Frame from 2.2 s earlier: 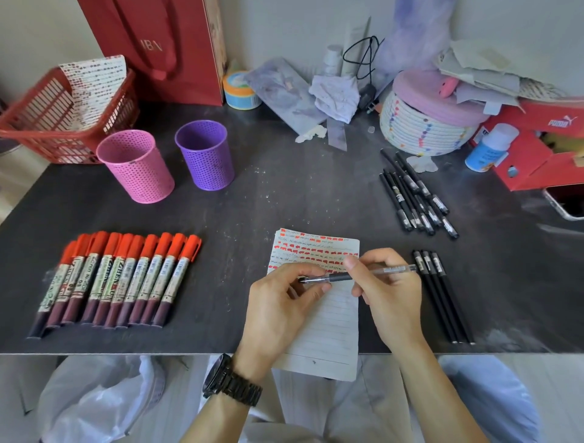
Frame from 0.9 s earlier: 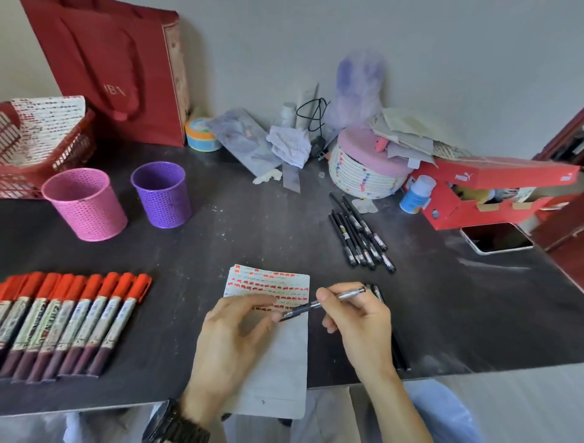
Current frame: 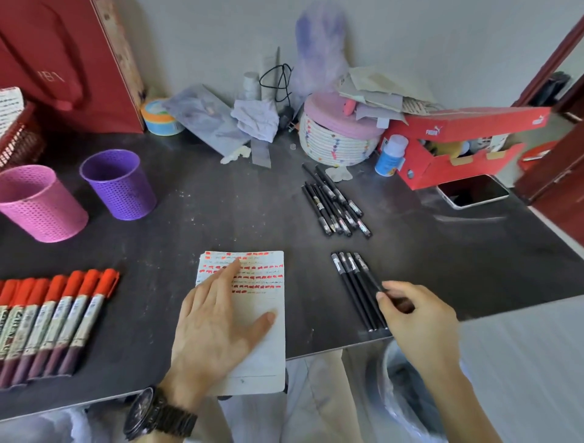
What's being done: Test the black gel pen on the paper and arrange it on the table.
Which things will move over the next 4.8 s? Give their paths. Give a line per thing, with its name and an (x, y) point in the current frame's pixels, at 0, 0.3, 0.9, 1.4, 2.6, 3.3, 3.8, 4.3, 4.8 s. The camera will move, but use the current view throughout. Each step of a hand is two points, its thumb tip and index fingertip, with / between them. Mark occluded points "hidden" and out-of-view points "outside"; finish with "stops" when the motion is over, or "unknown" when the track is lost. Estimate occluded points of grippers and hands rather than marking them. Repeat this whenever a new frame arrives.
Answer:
black capped gel pen: (316, 210) (316, 210) (316, 210) (316, 210) (316, 210) (307, 205) (313, 260) (293, 278) (279, 290)
left hand: (272, 310)/(236, 262) (271, 310)/(236, 262) (271, 308)/(235, 259) (270, 308)/(236, 258) (270, 298)/(244, 270) (269, 296)/(245, 268) (270, 297)/(244, 265) (249, 296)/(252, 289) (259, 298)/(239, 320)
right hand: (382, 296)/(381, 286) (376, 292)/(373, 286) (379, 294)/(372, 288) (371, 291)/(368, 288) (317, 217)/(326, 215) (311, 213)/(324, 223) (283, 261)/(284, 264) (273, 275)/(268, 282) (265, 285)/(264, 300)

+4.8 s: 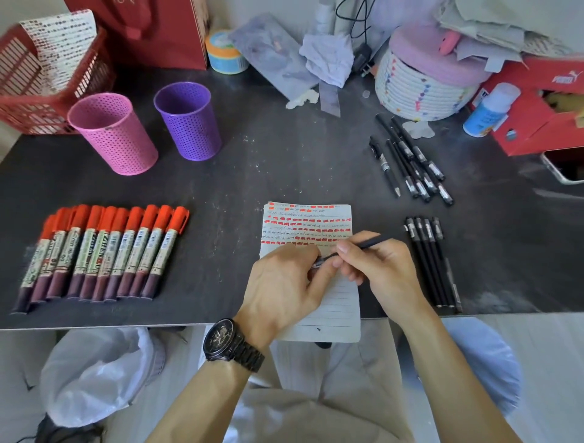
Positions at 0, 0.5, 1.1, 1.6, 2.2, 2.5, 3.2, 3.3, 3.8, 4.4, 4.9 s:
black capped gel pen: (351, 249) (402, 225) (387, 227) (385, 228) (383, 229) (383, 228) (385, 228) (386, 228) (394, 225) (383, 231) (381, 232)
left hand: (332, 254)/(306, 274) (337, 259)/(306, 240) (337, 256)/(304, 233) (336, 257)/(303, 236) (335, 257)/(303, 240) (336, 257)/(304, 242) (333, 255)/(304, 243) (321, 246)/(303, 246) (306, 232)/(308, 231) (313, 243)/(315, 228) (316, 246)/(317, 234)
right hand: (340, 242)/(337, 258) (370, 210)/(370, 227) (352, 214)/(365, 240) (354, 219)/(366, 243) (351, 221)/(363, 242) (353, 221)/(362, 243) (354, 220)/(366, 242) (355, 217)/(366, 240) (374, 213)/(373, 223) (371, 220)/(364, 228) (366, 224)/(365, 230)

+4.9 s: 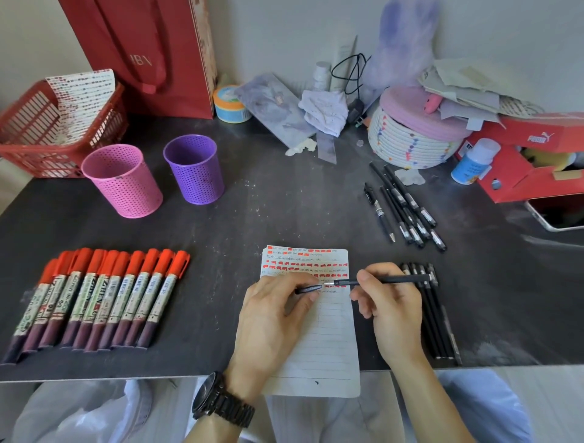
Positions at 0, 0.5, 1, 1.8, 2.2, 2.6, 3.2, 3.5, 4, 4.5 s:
black capped gel pen: (377, 280) (353, 283) (348, 285) (349, 304) (480, 293) (456, 313) stops
black retractable pen: (380, 211) (380, 211) (380, 211) (380, 211) (380, 211) (380, 211) (380, 211) (380, 211) (373, 197) (393, 229)
left hand: (314, 294)/(315, 282) (317, 294)/(317, 281) (314, 296)/(318, 282) (310, 300)/(318, 288) (318, 303)/(311, 274) (319, 304)/(311, 278) (319, 303)/(310, 282) (321, 303)/(309, 280) (323, 301)/(306, 261) (321, 301)/(304, 258)
right hand: (363, 273)/(361, 279) (353, 273)/(344, 279) (345, 274)/(336, 283) (354, 308)/(352, 300) (480, 311)/(478, 317) (456, 318)/(455, 314) (456, 313)/(455, 309) (431, 273)/(430, 271) (370, 200)/(384, 201) (388, 211)/(383, 213)

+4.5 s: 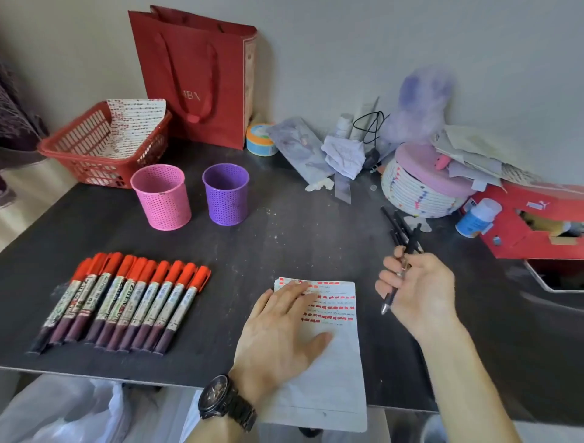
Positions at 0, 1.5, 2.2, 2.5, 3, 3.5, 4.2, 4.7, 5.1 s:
black retractable pen: (401, 270) (396, 313) (386, 315) (387, 314) (388, 314) (445, 310) (417, 377) (465, 417) outside
left hand: (331, 329)/(317, 287) (355, 334)/(336, 297) (356, 333)/(336, 298) (356, 333)/(336, 297) (356, 333)/(337, 296) (355, 332)/(336, 298) (354, 337)/(336, 297) (355, 333)/(337, 296) (369, 322)/(348, 286)
right hand: (398, 253)/(394, 255) (367, 289)/(369, 308) (362, 303)/(372, 326) (363, 303)/(373, 326) (364, 303)/(374, 325) (434, 283)/(423, 290) (462, 336)/(439, 386) (471, 389)/(439, 372) outside

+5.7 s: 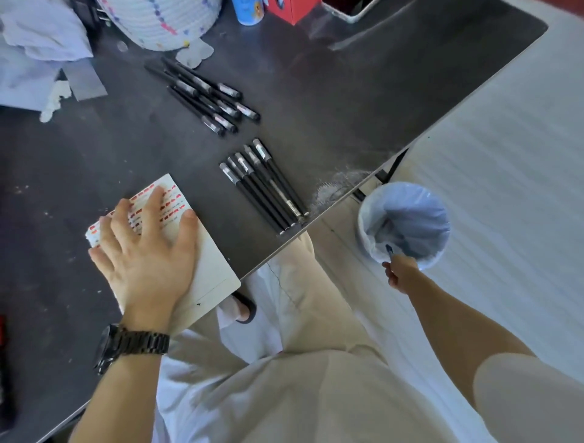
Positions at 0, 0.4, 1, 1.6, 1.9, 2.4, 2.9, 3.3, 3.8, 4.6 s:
black retractable pen: (391, 253) (386, 238) (370, 227) hidden hidden hidden hidden hidden hidden hidden
black capped gel pen: (172, 80) (172, 80) (172, 80) (172, 80) (172, 80) (156, 77) (117, 213) (136, 240) (158, 230) (190, 179)
lined paper with red marks: (164, 253) (164, 253) (164, 253) (173, 265) (170, 267) (158, 276) (148, 282) (105, 299) (102, 299) (59, 329)
left hand: (189, 215)/(156, 192) (188, 214)/(155, 192) (184, 214)/(152, 193) (138, 250)/(131, 226) (140, 262)/(122, 240) (134, 264)/(110, 228) (127, 269)/(110, 243) (135, 254)/(141, 232) (131, 256)/(147, 284) (164, 232)/(132, 224)
right hand: (391, 260)/(387, 262) (389, 239)/(382, 239) (374, 258)/(375, 244) (298, 155)/(282, 164) (168, 94)/(168, 94) (174, 85)/(186, 78) (113, 238)/(120, 244) (134, 234)/(133, 236) (144, 231)/(136, 249) (157, 161)/(164, 183)

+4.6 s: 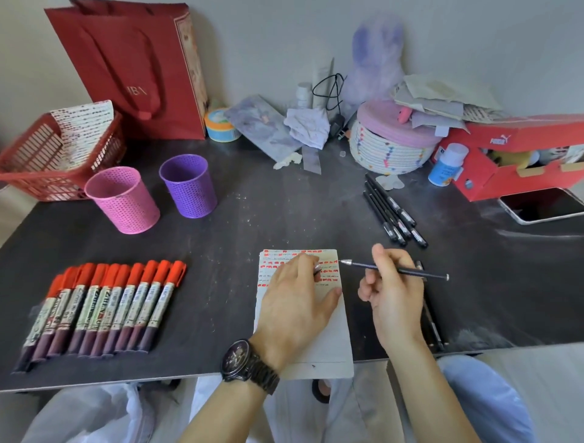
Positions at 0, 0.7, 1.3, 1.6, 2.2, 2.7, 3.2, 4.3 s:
black capped gel pen: (394, 269) (364, 276) (361, 277) (362, 277) (364, 277) (377, 272) (370, 277) (361, 288)
left hand: (338, 287)/(317, 267) (337, 312)/(302, 265) (337, 312)/(303, 273) (337, 312)/(304, 274) (338, 312)/(304, 272) (314, 296)/(304, 271) (300, 288)/(304, 274) (301, 291)/(311, 275)
right hand: (376, 245)/(376, 262) (335, 264)/(349, 287) (336, 267)/(348, 289) (336, 268)/(348, 290) (338, 268)/(350, 290) (349, 252)/(357, 278) (361, 258)/(355, 273) (344, 277)/(345, 285)

